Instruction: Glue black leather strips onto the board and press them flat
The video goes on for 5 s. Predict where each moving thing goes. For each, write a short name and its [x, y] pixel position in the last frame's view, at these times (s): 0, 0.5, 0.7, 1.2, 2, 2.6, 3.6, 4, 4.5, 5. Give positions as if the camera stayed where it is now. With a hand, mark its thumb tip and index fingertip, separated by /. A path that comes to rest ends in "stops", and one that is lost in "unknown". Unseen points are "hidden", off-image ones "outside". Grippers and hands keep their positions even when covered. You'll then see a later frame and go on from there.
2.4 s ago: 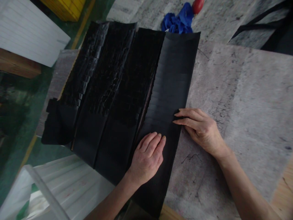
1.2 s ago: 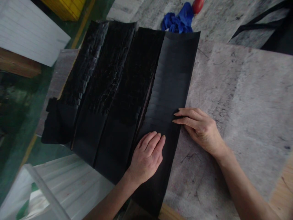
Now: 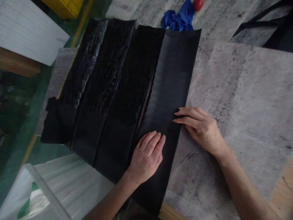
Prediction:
right hand: [184, 121]/[174, 122] [185, 121]/[174, 122] [184, 121]/[174, 122] [184, 121]/[174, 122] [185, 120]/[174, 121] [185, 120]/[175, 121] [184, 120]/[174, 115] [181, 126]/[171, 122] stops

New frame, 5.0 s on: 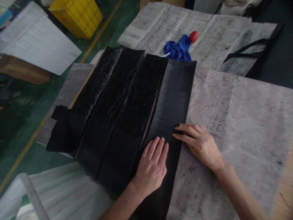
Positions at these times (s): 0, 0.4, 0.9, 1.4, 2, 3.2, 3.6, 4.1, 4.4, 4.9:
left hand: [163, 160]/[168, 144] [162, 161]/[168, 145] [162, 160]/[168, 145] [162, 160]/[167, 146] [162, 161]/[167, 146] [161, 164]/[166, 150] stops
right hand: [183, 138]/[173, 135] [184, 137]/[173, 135] [185, 145]/[174, 139] [181, 146]/[174, 139] [174, 142]/[176, 138] [174, 141]/[176, 138] [174, 141]/[176, 138] [174, 141]/[176, 138] [175, 141]/[176, 138] [175, 151]/[174, 145]

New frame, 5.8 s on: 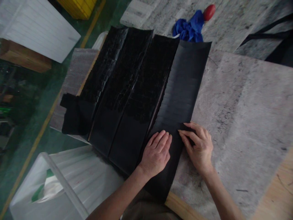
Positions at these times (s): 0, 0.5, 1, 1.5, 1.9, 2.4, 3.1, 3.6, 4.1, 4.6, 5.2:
black leather strip: [174, 112] [174, 112] [174, 112] [174, 112] [174, 112] [174, 112] [174, 112] [174, 112] [170, 126] [173, 149] hidden
right hand: [181, 133]/[181, 131] [179, 135]/[180, 131] [179, 134]/[180, 131] [180, 134]/[180, 131] [181, 139]/[181, 133] [179, 139]/[180, 136] [181, 139]/[181, 135] [180, 158]/[180, 152] [173, 147]/[178, 150] [173, 158]/[172, 162] outside

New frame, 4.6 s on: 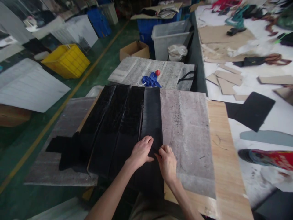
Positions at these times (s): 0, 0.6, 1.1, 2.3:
black leather strip: [152, 138] outside outside outside
left hand: [152, 158]/[155, 140] [161, 153]/[154, 142] [162, 157]/[153, 139] [158, 153]/[153, 139]
right hand: [158, 153]/[158, 156] outside outside outside

